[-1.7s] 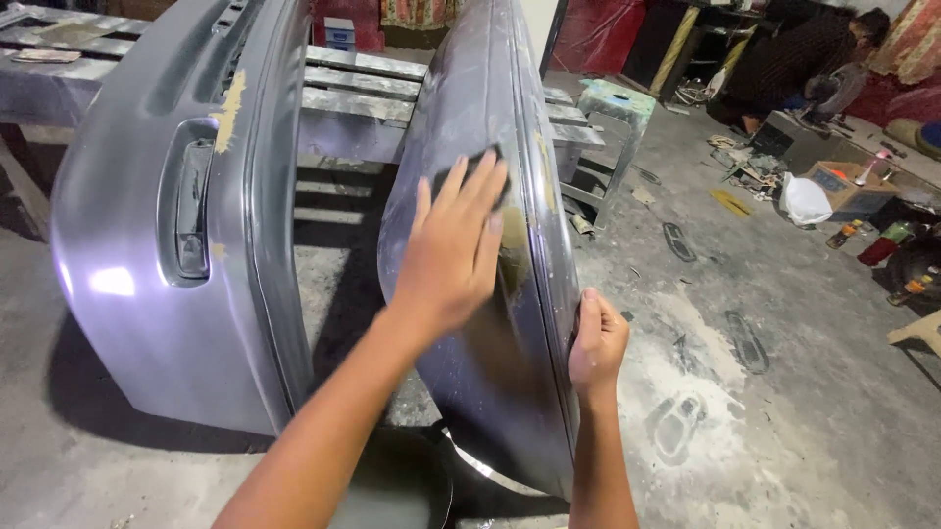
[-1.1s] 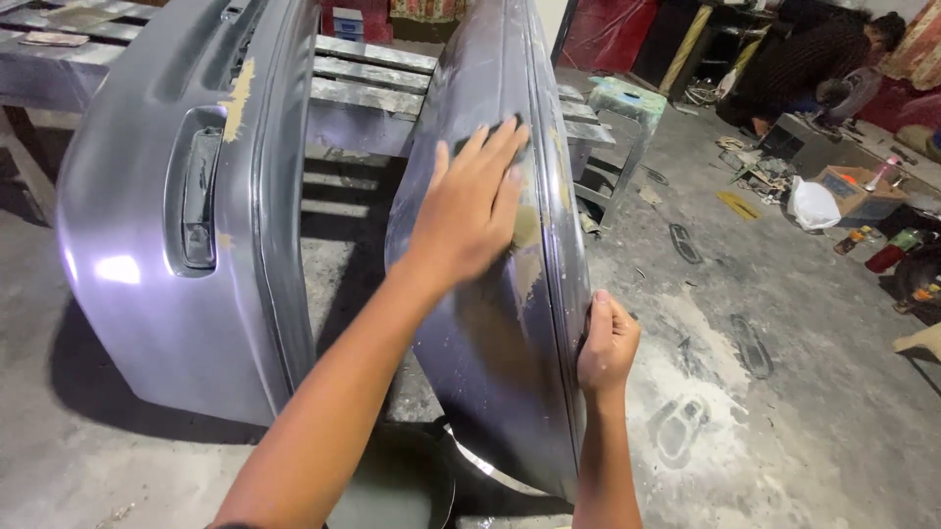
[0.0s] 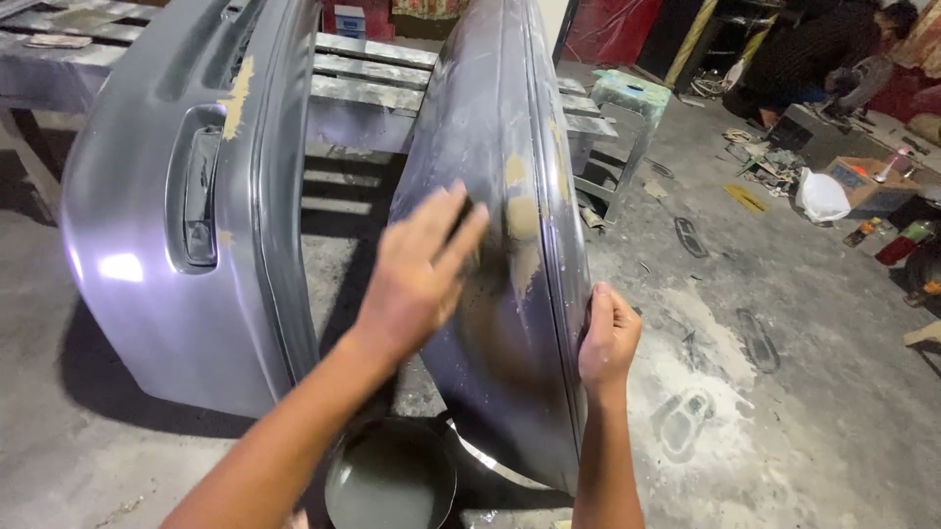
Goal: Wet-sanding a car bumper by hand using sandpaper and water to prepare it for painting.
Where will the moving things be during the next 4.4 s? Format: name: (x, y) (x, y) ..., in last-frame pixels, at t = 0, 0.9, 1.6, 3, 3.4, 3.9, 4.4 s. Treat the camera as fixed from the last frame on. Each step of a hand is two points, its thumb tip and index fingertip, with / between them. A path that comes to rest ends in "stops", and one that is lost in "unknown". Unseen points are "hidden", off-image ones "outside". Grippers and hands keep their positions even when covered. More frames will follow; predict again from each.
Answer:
black sandpaper sheet: (453, 238) (471, 201) (470, 157) (514, 175) (497, 172) (507, 176) (473, 129)
left hand: (457, 255)/(485, 212) (449, 258)/(513, 200) (459, 202)/(511, 154) (508, 207)/(531, 176) (497, 192)/(516, 172) (512, 199)/(533, 177) (465, 137)/(490, 93)

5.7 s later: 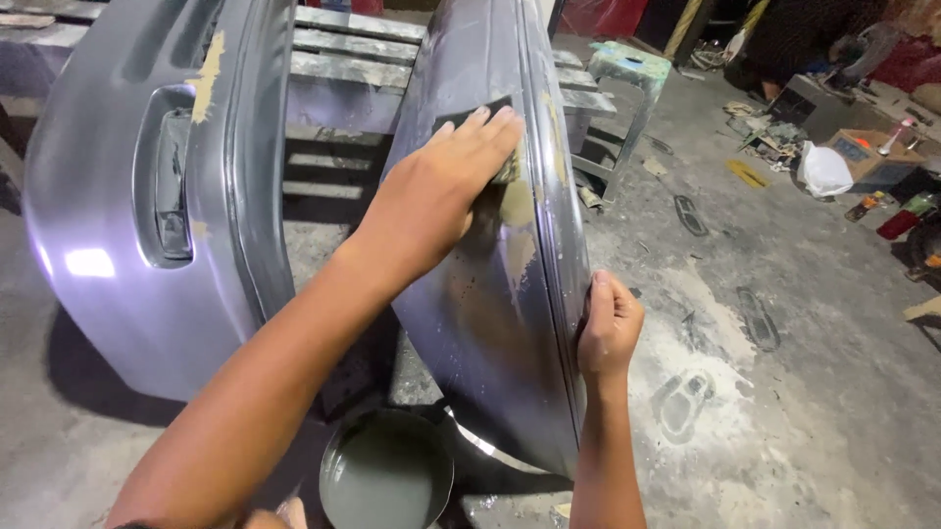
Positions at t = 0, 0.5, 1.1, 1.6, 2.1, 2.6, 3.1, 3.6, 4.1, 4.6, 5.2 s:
black sandpaper sheet: (478, 135) (497, 131) (489, 121) (496, 152) (494, 216) (488, 182) (500, 109) (505, 156) (506, 293) (496, 176) (499, 174)
left hand: (435, 187)/(515, 125) (521, 176)/(537, 114) (533, 152)/(535, 96) (576, 204)/(534, 118) (580, 322)/(543, 220) (574, 274)/(522, 166) (572, 124)/(524, 72) (594, 235)/(546, 135) (586, 380)/(554, 295) (594, 273)/(535, 173) (602, 275)/(548, 182)

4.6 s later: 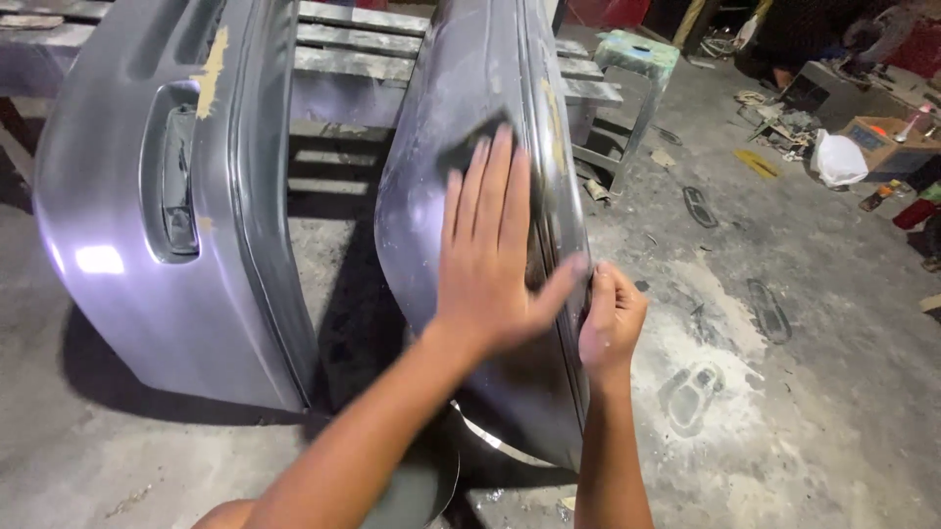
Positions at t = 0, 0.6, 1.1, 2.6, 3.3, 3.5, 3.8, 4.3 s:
black sandpaper sheet: (485, 159) (489, 158) (504, 135) (502, 274) (509, 312) (511, 231) (495, 218) (512, 171)
left hand: (585, 256)/(525, 156) (594, 258)/(538, 165) (605, 241)/(547, 139) (583, 358)/(545, 283) (568, 387)/(550, 320) (590, 329)/(563, 236) (585, 309)/(539, 215) (595, 278)/(543, 176)

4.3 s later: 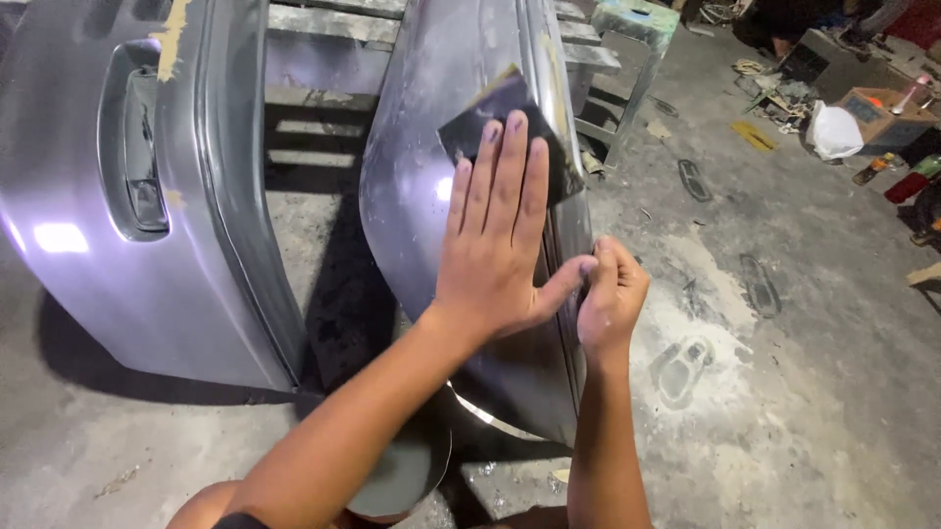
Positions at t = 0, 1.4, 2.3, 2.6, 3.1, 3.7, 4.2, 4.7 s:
black sandpaper sheet: (507, 140) (480, 127) (501, 257) (486, 98) (497, 98) (508, 124) (500, 218) (505, 265)
left hand: (596, 255)/(541, 145) (580, 247)/(527, 140) (563, 343)/(546, 264) (574, 201)/(525, 91) (584, 207)/(536, 89) (580, 232)/(540, 122) (565, 304)/(540, 220) (562, 339)/(545, 267)
right hand: (605, 242)/(610, 285) (600, 244)/(592, 284) (599, 241)/(590, 278) (596, 244)/(588, 280) (597, 241)/(589, 280) (595, 243)/(594, 285) (602, 239)/(608, 285) (599, 246)/(584, 282)

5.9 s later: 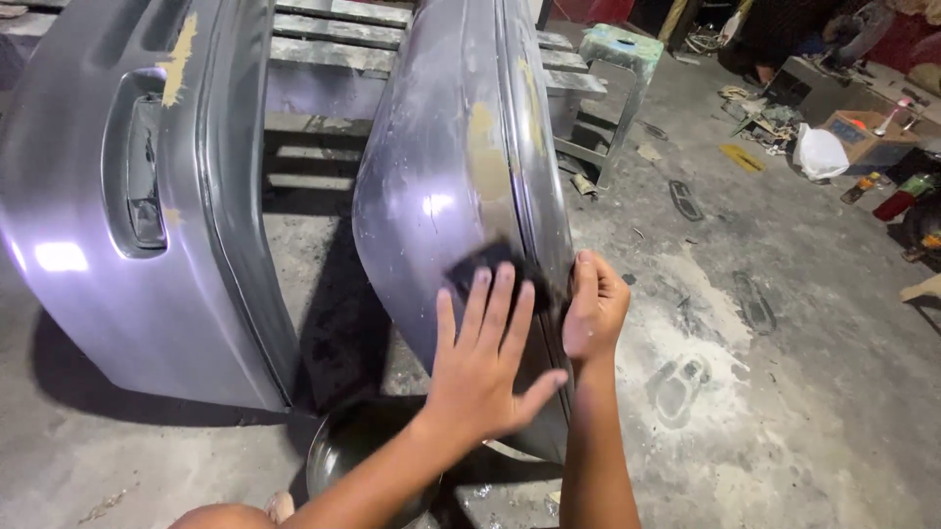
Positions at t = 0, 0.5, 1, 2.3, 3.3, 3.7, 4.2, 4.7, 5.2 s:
black sandpaper sheet: (497, 285) (489, 125) (494, 128) (510, 154) (506, 100) (487, 229) (473, 212) (485, 230) (479, 157)
left hand: (568, 374)/(529, 286) (571, 208)/(508, 103) (580, 212)/(511, 107) (584, 248)/(525, 142) (563, 157)/(502, 71) (552, 326)/(489, 229) (548, 316)/(478, 211) (549, 341)/(491, 238) (564, 253)/(485, 145)

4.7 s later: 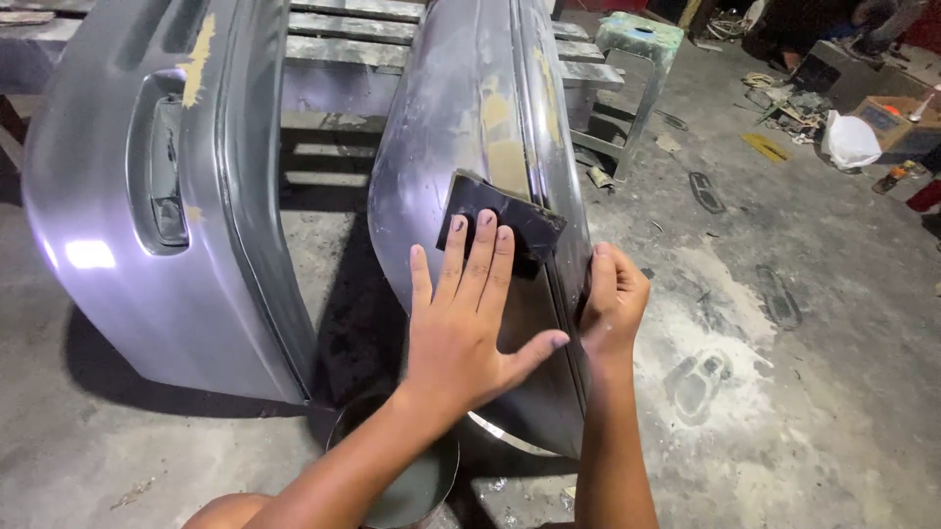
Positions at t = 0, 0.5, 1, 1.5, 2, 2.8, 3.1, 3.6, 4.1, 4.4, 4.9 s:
black sandpaper sheet: (500, 223) (494, 148) (516, 116) (543, 273) (506, 114) (519, 112) (525, 201) (516, 190) (508, 129) (520, 135) (542, 147)
left hand: (565, 335)/(506, 231) (580, 246)/(499, 136) (606, 194)/(530, 87) (591, 370)/(549, 278) (572, 208)/(504, 106) (522, 101)/(513, 68) (529, 210)/(516, 135) (532, 213)/(517, 137) (571, 57)/outside (612, 174)/(583, 64) (625, 109)/(562, 1)
right hand: (604, 247)/(611, 291) (603, 254)/(606, 295) (602, 256)/(605, 295) (609, 259)/(587, 266) (598, 252)/(600, 293) (603, 247)/(609, 290) (604, 247)/(609, 292) (597, 241)/(589, 285) (593, 243)/(572, 265) (596, 238)/(576, 269) (599, 242)/(586, 282)

